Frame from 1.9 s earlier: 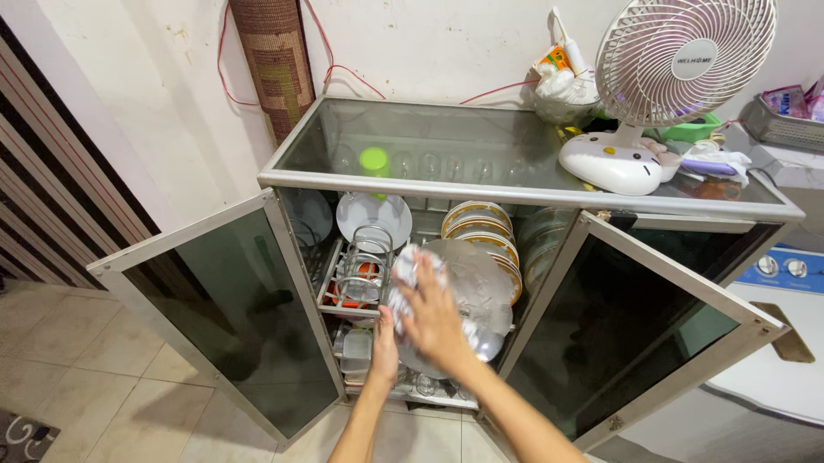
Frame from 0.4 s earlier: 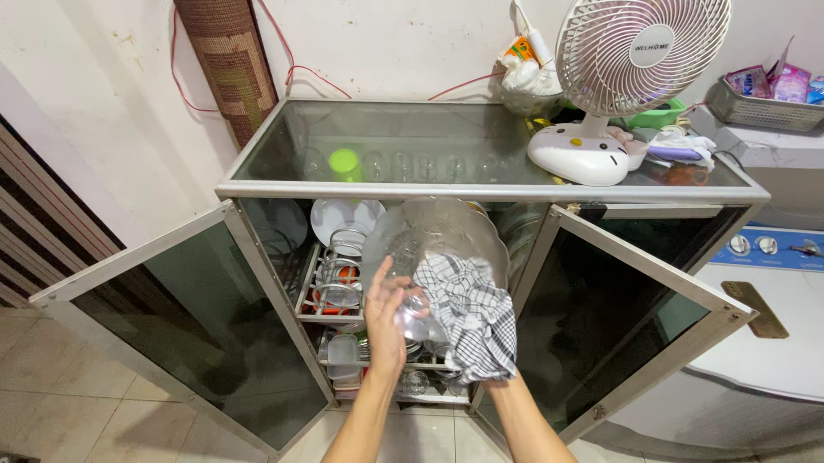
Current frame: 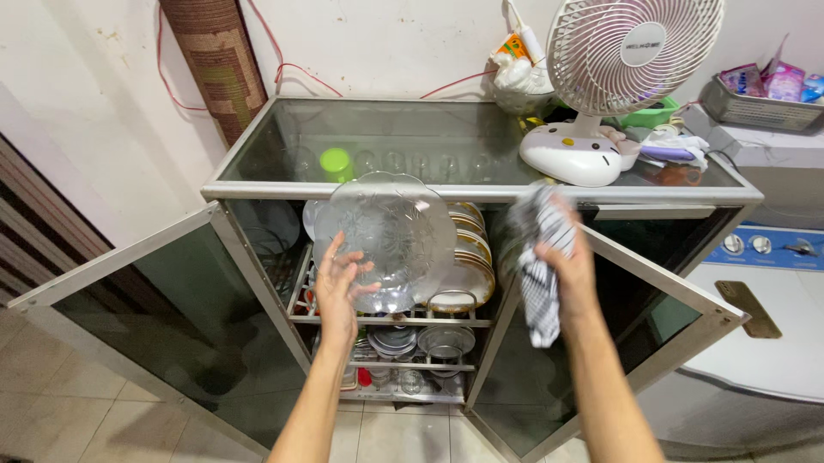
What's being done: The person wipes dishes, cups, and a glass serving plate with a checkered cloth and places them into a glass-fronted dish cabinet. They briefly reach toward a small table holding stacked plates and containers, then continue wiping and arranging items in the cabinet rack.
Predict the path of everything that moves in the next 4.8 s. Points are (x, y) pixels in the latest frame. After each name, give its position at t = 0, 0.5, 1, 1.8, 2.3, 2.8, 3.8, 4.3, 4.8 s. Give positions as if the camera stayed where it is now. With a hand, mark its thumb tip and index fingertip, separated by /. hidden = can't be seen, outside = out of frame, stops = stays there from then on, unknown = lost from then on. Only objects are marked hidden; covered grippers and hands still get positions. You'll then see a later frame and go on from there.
checkered cloth: (538, 261) (577, 199) stops
clear glass scalloped plate: (384, 242) (368, 219) (388, 270) (342, 220) (328, 217) (327, 220) (331, 222) (341, 231) (341, 231)
left hand: (355, 264)/(341, 235) (336, 239)/(322, 208) (357, 277)/(350, 248) (304, 252)/(289, 223) (309, 233)/(294, 211) (302, 209)/(282, 193) (303, 241)/(293, 223) (321, 246)/(303, 210) (444, 322)/(439, 259)
right hand: (539, 253)/(549, 200) (536, 198)/(553, 154) (446, 256)/(446, 234) (379, 219)/(374, 213) (337, 198)/(340, 195) (331, 208)/(331, 198) (344, 201)/(336, 192) (368, 233)/(374, 213) (527, 325)/(539, 276)

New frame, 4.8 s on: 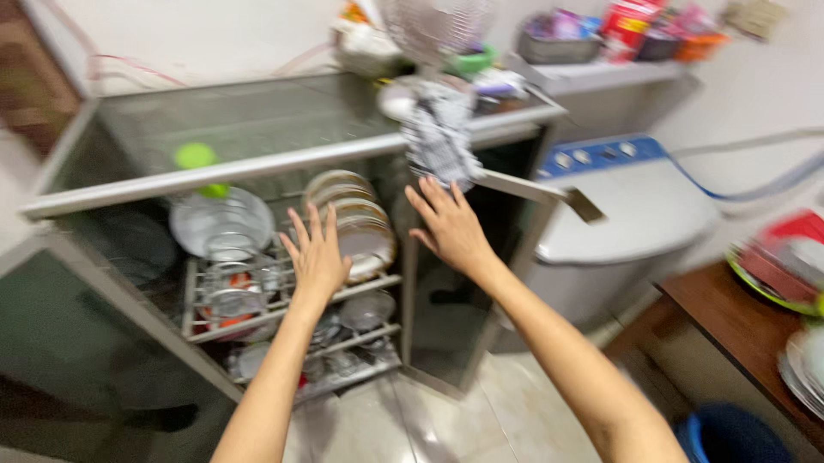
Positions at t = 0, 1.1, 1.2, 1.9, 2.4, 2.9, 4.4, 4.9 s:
checkered cloth: (440, 132) hidden hidden hidden hidden hidden (443, 131) (419, 143)
clear glass scalloped plate: hidden outside outside outside outside outside (419, 329) (351, 270)
left hand: (349, 260)/(329, 204) outside outside outside outside outside (388, 376)/(366, 336) (310, 311)/(297, 277)
right hand: (414, 234)/(411, 189) outside outside outside outside outside (475, 173)/(486, 121) (440, 127)/(442, 108)

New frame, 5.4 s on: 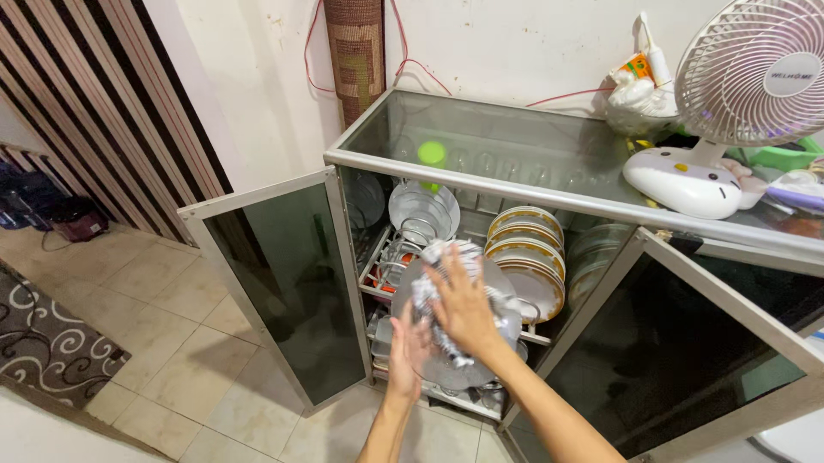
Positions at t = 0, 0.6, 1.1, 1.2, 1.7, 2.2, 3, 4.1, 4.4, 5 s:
checkered cloth: (451, 293) (460, 301) (475, 330) (501, 320) (479, 291) (454, 306) (479, 254) (468, 272) (523, 277) (572, 265)
clear glass scalloped plate: (457, 322) (422, 313) (433, 297) (445, 294) (462, 299) (455, 297) (452, 321) (458, 306) (457, 305) (502, 323)
left hand: (391, 320)/(415, 295) (360, 315)/(393, 289) (376, 282)/(398, 271) (403, 297)/(411, 280) (402, 292)/(428, 294) (393, 302)/(415, 306) (393, 304)/(428, 316) (404, 296)/(431, 304) (390, 296)/(425, 304) (442, 336)/(451, 292)
right hand: (430, 303)/(424, 265) (416, 304)/(435, 259) (469, 342)/(469, 316) (491, 316)/(497, 300) (454, 326)/(474, 284) (424, 327)/(427, 295) (470, 265)/(474, 240) (444, 302)/(454, 270) (519, 263)/(521, 259) (559, 259)/(577, 236)

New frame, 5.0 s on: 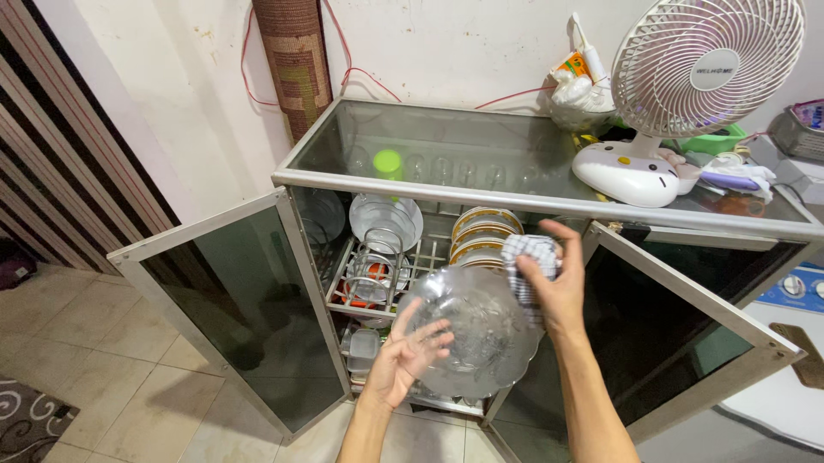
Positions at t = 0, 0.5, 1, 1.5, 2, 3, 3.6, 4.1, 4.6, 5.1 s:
checkered cloth: (530, 268) (489, 287) (482, 294) (495, 292) (488, 292) (468, 351) (557, 292) (539, 317) (548, 298) (535, 296)
clear glass scalloped plate: (470, 332) (472, 339) (463, 338) (460, 325) (459, 327) (432, 305) (473, 298) (493, 322) (510, 327) (522, 343)
left hand: (412, 352)/(418, 304) (432, 370)/(427, 305) (428, 374)/(424, 306) (429, 366)/(421, 301) (398, 337)/(421, 307) (354, 286)/(401, 274) (421, 303)/(446, 303) (427, 329)/(473, 327) (453, 333)/(494, 333) (472, 332)/(507, 338)
right hand: (518, 263)/(533, 238) (458, 265)/(465, 231) (465, 260)/(477, 254) (459, 277)/(480, 240) (451, 276)/(476, 233) (454, 365)/(426, 345) (539, 289)/(566, 260) (527, 306)/(533, 270) (535, 276)/(531, 244) (522, 290)/(521, 253)

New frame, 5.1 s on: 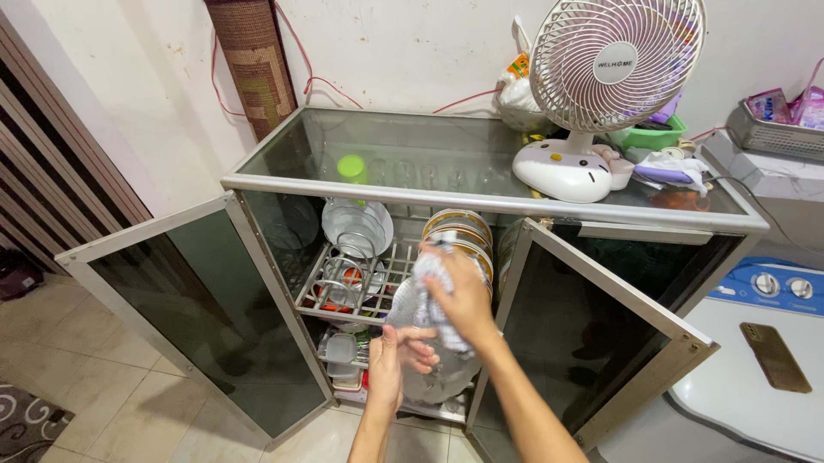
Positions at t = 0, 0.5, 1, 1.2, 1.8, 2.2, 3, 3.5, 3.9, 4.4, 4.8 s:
checkered cloth: (439, 289) (451, 323) (504, 343) (515, 340) (480, 276) (454, 282) (482, 307) (492, 294) (493, 293) (514, 295) (502, 332)
clear glass scalloped plate: (431, 337) (443, 304) (450, 301) (451, 303) (459, 328) (467, 338) (443, 324) (446, 329) (455, 314) (470, 314) (443, 281)
left hand: (385, 326)/(429, 334) (418, 325)/(440, 336) (463, 339)/(431, 296) (419, 328)/(396, 272) (432, 363)/(422, 303) (429, 358)/(423, 314) (389, 336)/(404, 298) (380, 332)/(399, 298) (431, 329)/(414, 292) (440, 335)/(431, 296) (416, 311)/(403, 271)
right hand: (425, 283)/(427, 247) (431, 329)/(456, 287) (507, 325)/(498, 295) (508, 316)/(503, 295) (438, 269)/(443, 236) (407, 317)/(400, 275) (444, 294)/(472, 254) (464, 285)/(468, 241) (498, 251)/(478, 235) (527, 257)/(502, 237) (507, 289)/(483, 270)

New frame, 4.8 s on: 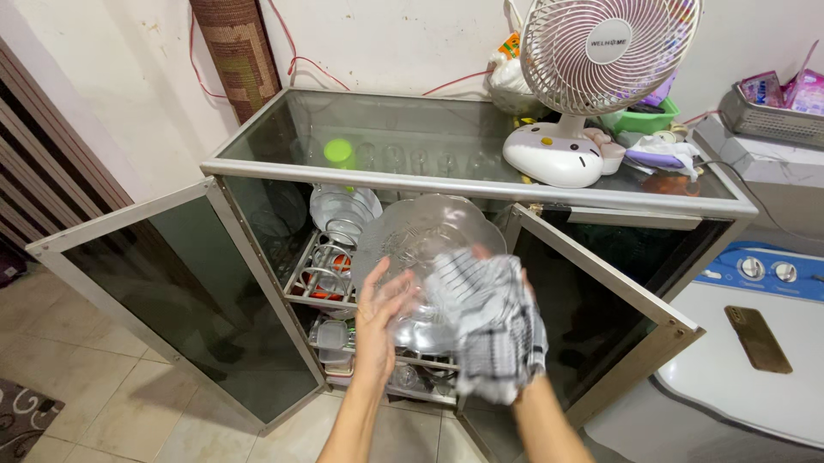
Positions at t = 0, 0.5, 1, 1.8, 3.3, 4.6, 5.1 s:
checkered cloth: (489, 322) (477, 282) (473, 272) (547, 194) (541, 215) hidden hidden
clear glass scalloped plate: (429, 270) (476, 344) (428, 275) (343, 191) (344, 255) (324, 201) (323, 206)
left hand: (400, 302)/(388, 261) (427, 329)/(439, 313) (401, 296)/(389, 253) (328, 230)/(299, 198) (320, 255)/(315, 237) (306, 211)/(298, 187) (300, 225)/(297, 199)
right hand: (494, 278)/(469, 259) (397, 329)/(405, 277) (476, 231)/(492, 227) (523, 183)/(555, 147) (385, 242)/(384, 242) (341, 209)/(346, 200) (342, 208)/(344, 198)

